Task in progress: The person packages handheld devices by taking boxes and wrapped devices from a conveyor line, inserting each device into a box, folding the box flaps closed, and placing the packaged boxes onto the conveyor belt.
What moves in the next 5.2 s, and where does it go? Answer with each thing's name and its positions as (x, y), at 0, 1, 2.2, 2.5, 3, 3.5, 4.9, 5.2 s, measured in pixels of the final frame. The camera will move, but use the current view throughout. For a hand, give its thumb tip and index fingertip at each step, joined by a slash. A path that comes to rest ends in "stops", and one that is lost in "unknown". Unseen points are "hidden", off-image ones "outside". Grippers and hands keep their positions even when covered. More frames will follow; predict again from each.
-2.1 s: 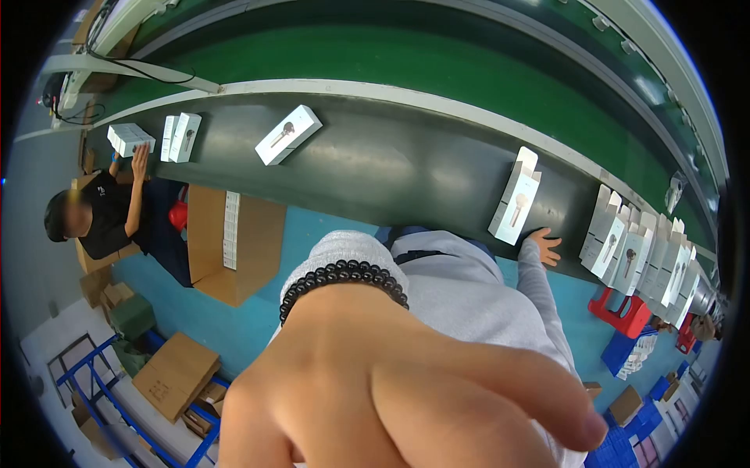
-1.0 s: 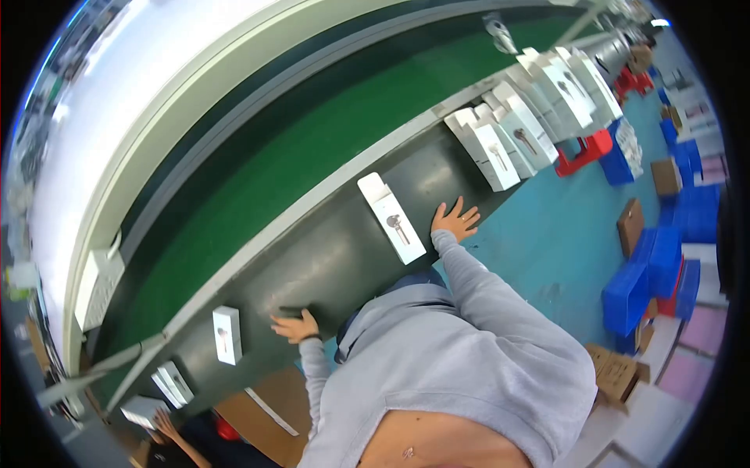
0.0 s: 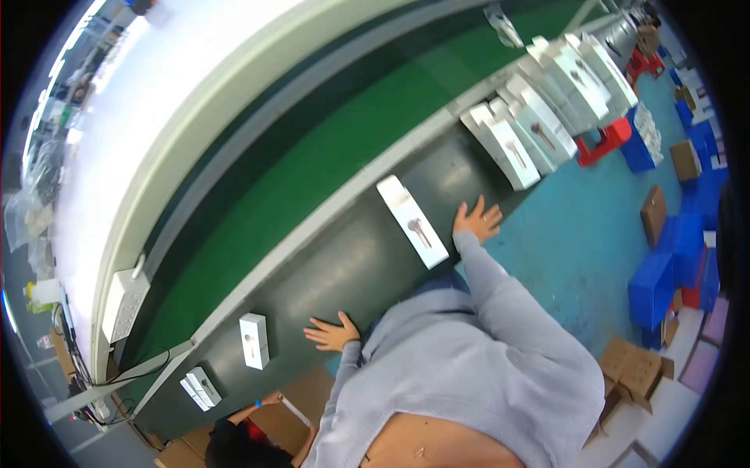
white hair dryer box: (415, 226) (412, 223) (413, 222) (412, 212) (402, 191) (402, 203) (379, 269) (379, 281)
left hand: (339, 312)/(309, 319) (340, 313)/(309, 321) (439, 210)/(406, 179) (436, 196)/(405, 169) (425, 160)/(396, 153) (422, 178)/(393, 167) (398, 282)/(364, 238) (392, 286)/(354, 250)

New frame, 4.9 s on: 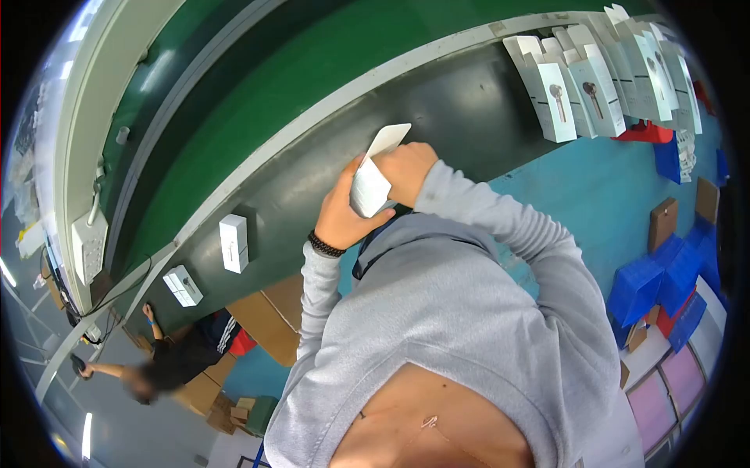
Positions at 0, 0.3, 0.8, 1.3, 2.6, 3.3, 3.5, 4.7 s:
white hair dryer box: (373, 187) (368, 202) (359, 211) (364, 211) (367, 228) (367, 228) (366, 229) (346, 193)
left hand: (390, 213)/(359, 154) (382, 216)/(344, 166) (369, 215)/(341, 174) (378, 220)/(353, 175) (334, 197)/(343, 192) (351, 196)/(343, 183) (349, 192)/(342, 179) (368, 224)/(321, 189)
right hand: (374, 176)/(384, 170) (383, 186)/(380, 184) (373, 166)/(344, 144) (370, 182)/(364, 173) (370, 196)/(358, 189) (369, 183)/(361, 169) (366, 185)/(358, 172) (355, 183)/(353, 150)

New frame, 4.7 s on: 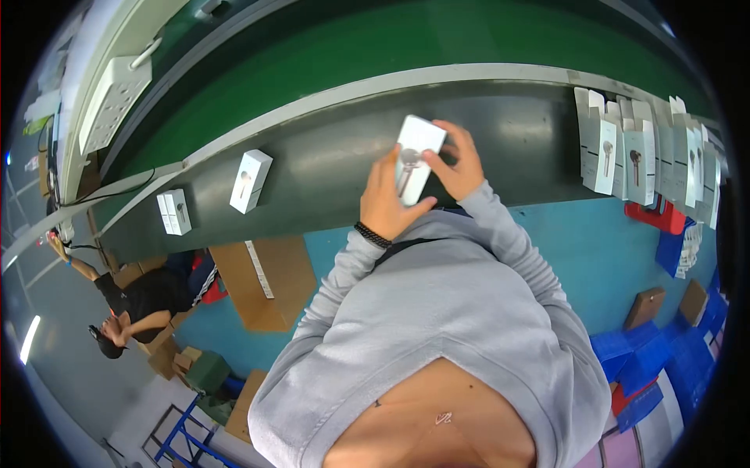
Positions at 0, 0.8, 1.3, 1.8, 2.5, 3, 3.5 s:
white hair dryer box: (415, 159) (265, 183) (257, 175) (242, 180) (220, 215) (209, 213) (194, 216)
white hair dryer box: (250, 180) (242, 183) (230, 189) (218, 204) (198, 234) (186, 229) (173, 230)
left hand: (424, 197)/(392, 146) (270, 182)/(237, 168) (266, 174)/(240, 171) (257, 181)/(227, 178) (232, 213)/(209, 210) (218, 213)/(198, 208) (203, 216)/(185, 210)
right hand: (427, 153)/(436, 122) (587, 167)/(612, 156) (597, 182)/(612, 157) (593, 172)/(609, 157) (453, 182)/(455, 159) (403, 156)/(405, 137) (413, 151)/(418, 136)

